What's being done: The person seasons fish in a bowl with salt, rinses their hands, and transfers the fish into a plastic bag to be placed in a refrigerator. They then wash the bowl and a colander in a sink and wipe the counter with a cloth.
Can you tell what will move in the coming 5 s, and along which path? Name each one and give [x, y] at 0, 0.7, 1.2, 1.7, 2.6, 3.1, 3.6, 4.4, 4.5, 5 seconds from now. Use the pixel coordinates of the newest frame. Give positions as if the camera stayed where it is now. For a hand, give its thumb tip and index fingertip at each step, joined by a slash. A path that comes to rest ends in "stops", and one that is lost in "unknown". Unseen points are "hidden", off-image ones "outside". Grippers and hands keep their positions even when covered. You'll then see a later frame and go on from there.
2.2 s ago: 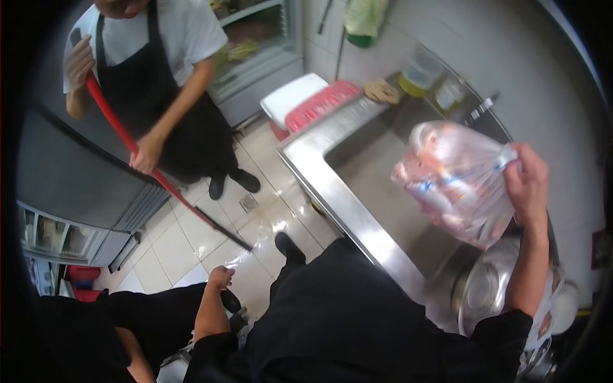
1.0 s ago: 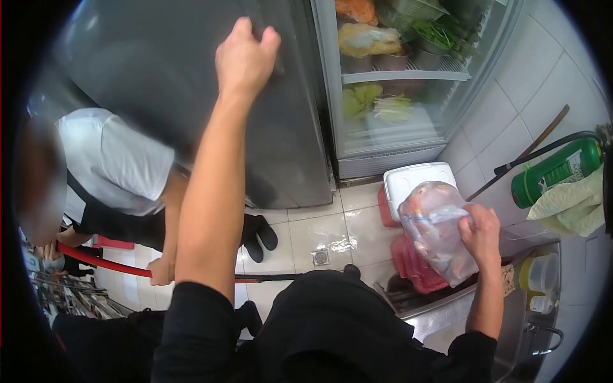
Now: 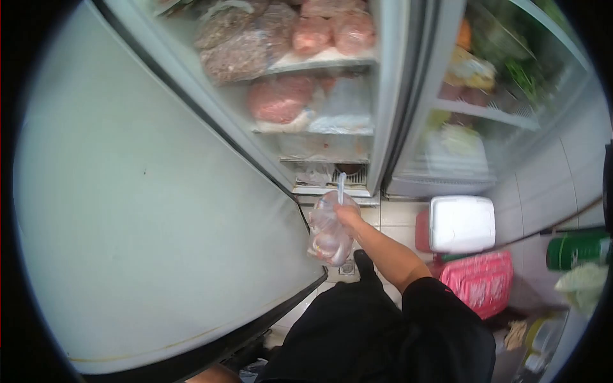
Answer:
clear plastic bag of fish: [330, 230] [320, 144] [340, 153] [340, 153] hidden hidden hidden hidden hidden hidden
grey refrigerator door: [153, 211] [156, 239] [148, 214] [266, 361] [438, 264] stops
left hand: [168, 326]/[164, 319] [193, 342]/[191, 337] [149, 331]/[147, 317] [198, 325]/[191, 276] unknown
right hand: [334, 206]/[335, 206] [329, 147]/[337, 145] [368, 236]/[376, 232] [423, 333]/[431, 320] unknown

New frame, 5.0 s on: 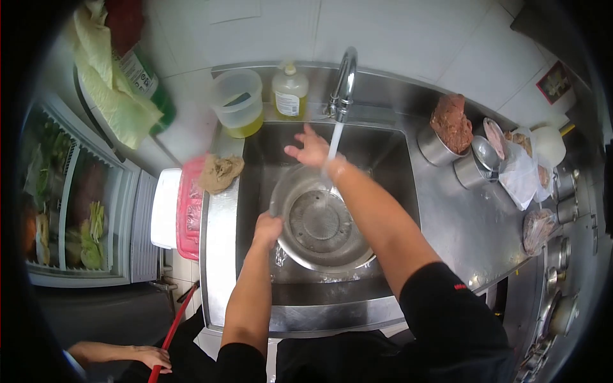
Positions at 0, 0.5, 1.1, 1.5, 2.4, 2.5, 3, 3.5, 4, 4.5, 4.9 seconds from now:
steel colander: [321, 218] [338, 233] [314, 235] [343, 191] [331, 209] [328, 218] [363, 228] [370, 224] [378, 196] [370, 213] [295, 243]
left hand: [282, 218]/[281, 213] [327, 182]/[319, 179] [291, 193]/[291, 182] [294, 215]/[281, 197] [272, 227]/[257, 205] [271, 232]/[259, 214] [297, 233]/[295, 227] [297, 224]/[294, 201] [335, 155]/[337, 150] [319, 183]/[312, 164] [272, 249]/[261, 229]
right hand: [288, 148]/[298, 142] [317, 157]/[317, 166] [346, 183]/[341, 188] [330, 228]/[323, 227] [324, 212]/[335, 211] [310, 199]/[321, 194] [312, 161]/[301, 170] [325, 218]/[338, 197] [332, 221]/[334, 219] [360, 162]/[357, 155] [245, 139]/[247, 127]

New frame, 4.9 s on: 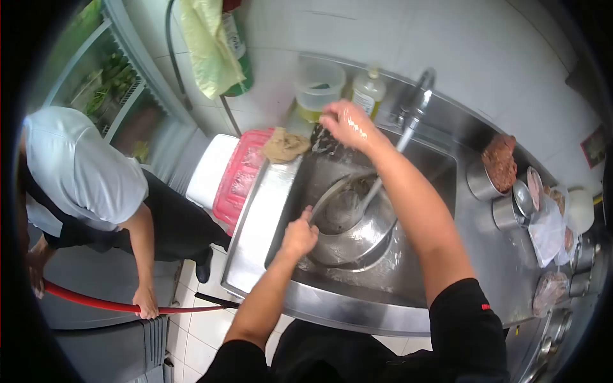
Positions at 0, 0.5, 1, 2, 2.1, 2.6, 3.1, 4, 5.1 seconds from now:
steel colander: [350, 218] [343, 236] [351, 215] [361, 206] [360, 206] [377, 227] [348, 179] [352, 209] [393, 181]
blue sponge: hidden hidden [327, 101] [368, 253] [388, 246] [381, 202] [379, 227] [408, 225] [427, 272]
left hand: [314, 228]/[309, 207] [297, 250]/[295, 219] [309, 225]/[303, 206] [322, 219]/[320, 203] [323, 218]/[323, 204] [353, 210]/[354, 216] [335, 181]/[342, 189] [328, 200]/[338, 201] [418, 150]/[398, 151]
right hand: [325, 120]/[328, 110] [323, 92]/[323, 86] [323, 111]/[336, 96] [377, 269]/[369, 250] [399, 251]/[390, 240] [376, 219]/[382, 198] [367, 223]/[376, 226] [404, 225]/[409, 224] [423, 283]/[436, 270]

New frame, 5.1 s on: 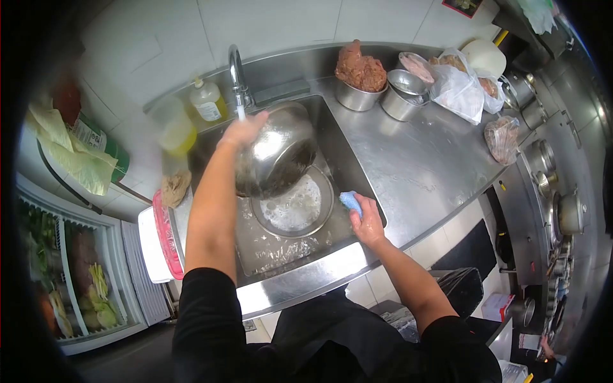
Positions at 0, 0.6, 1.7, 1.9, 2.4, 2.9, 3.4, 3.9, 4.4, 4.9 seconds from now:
steel colander: [275, 151] [268, 169] [441, 160] stops
steel mixing bowl: [292, 203] [292, 203] [292, 203] [310, 178] [296, 175] [260, 200] [257, 195] [266, 182] [267, 190] [289, 172]
blue sponge: [351, 202] [345, 208] [346, 216] [346, 212] [347, 200] [265, 144] [283, 151] [290, 186] [321, 176] [269, 153]
left hand: [263, 115]/[254, 126] [258, 153]/[256, 156] [407, 191]/[415, 181] [303, 217]/[302, 202] [298, 201]/[292, 202] [220, 201]/[232, 204] [229, 191]/[242, 199] [232, 189]/[247, 183] [225, 216]/[235, 215] [300, 202]/[257, 190]
right hand: [355, 213]/[358, 195] [349, 218]/[350, 201] [349, 225]/[349, 209] [350, 225]/[349, 208] [346, 210]/[350, 194] [266, 148]/[267, 150] [274, 160]/[284, 151] [285, 193]/[293, 181] [314, 167]/[309, 168] [267, 167]/[275, 153]

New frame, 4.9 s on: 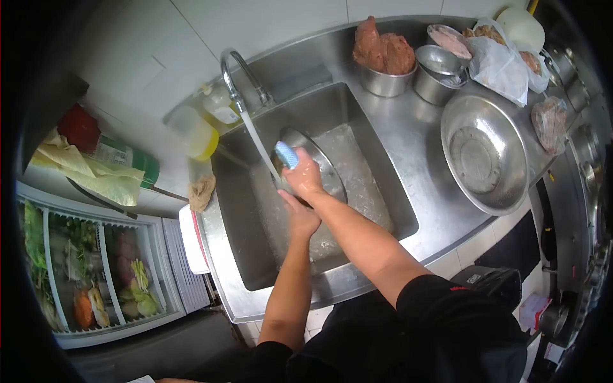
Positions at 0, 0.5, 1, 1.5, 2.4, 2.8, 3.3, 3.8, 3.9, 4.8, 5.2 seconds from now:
steel mixing bowl: [314, 170] [284, 173] [299, 188] [318, 185] [295, 166] [285, 159] [285, 169] [310, 192] [305, 201] [290, 176] [270, 203]
blue sponge: [286, 155] [286, 217] [283, 224] [274, 197] [320, 217] [352, 202] [369, 218] [364, 225] [365, 224] hidden hidden
left hand: [326, 203]/[280, 192] [273, 213]/[265, 208] [282, 227]/[283, 222] [290, 224]/[292, 221] [269, 180]/[261, 154] [261, 151]/[272, 136] [242, 176]/[241, 170] [278, 214]/[283, 219] [264, 206]/[268, 213] [269, 146]/[271, 140] [251, 176]/[251, 174]
right hand: [285, 170]/[293, 154] [297, 218]/[292, 209] [292, 225]/[285, 218] [276, 206]/[281, 194] [320, 203]/[321, 208] [355, 215]/[353, 192] [370, 233]/[372, 207] [367, 237]/[368, 211] [367, 237]/[368, 212] [312, 202]/[291, 208] [305, 211]/[286, 220]

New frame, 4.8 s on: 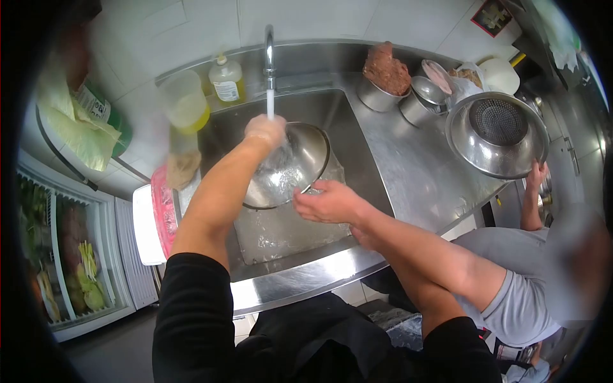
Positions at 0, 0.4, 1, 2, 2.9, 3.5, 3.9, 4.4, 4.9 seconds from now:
steel mixing bowl: [285, 165] [266, 188] [341, 150] [430, 116] [466, 170] stops
blue sponge: hidden hidden [359, 215] [356, 216] [167, 75] hidden hidden hidden hidden
beige cloth: [182, 169] [182, 169] [182, 169] [182, 169] [182, 169] [190, 206] [252, 169] [254, 142] [272, 156]
left hand: [274, 131]/[273, 126] [256, 156]/[252, 155] [316, 136]/[339, 115] [391, 76]/[420, 51] [165, 92]/[158, 78] [209, 207]/[201, 187] [252, 149]/[249, 143] [251, 118]/[275, 123] [253, 130]/[276, 132]
right hand: [320, 189]/[300, 192] [307, 198]/[287, 206] [290, 219]/[261, 233] [358, 229]/[361, 206] [280, 134]/[276, 135] [288, 110]/[279, 119] [266, 119]/[268, 122] [257, 127]/[260, 129] [267, 127]/[276, 130]

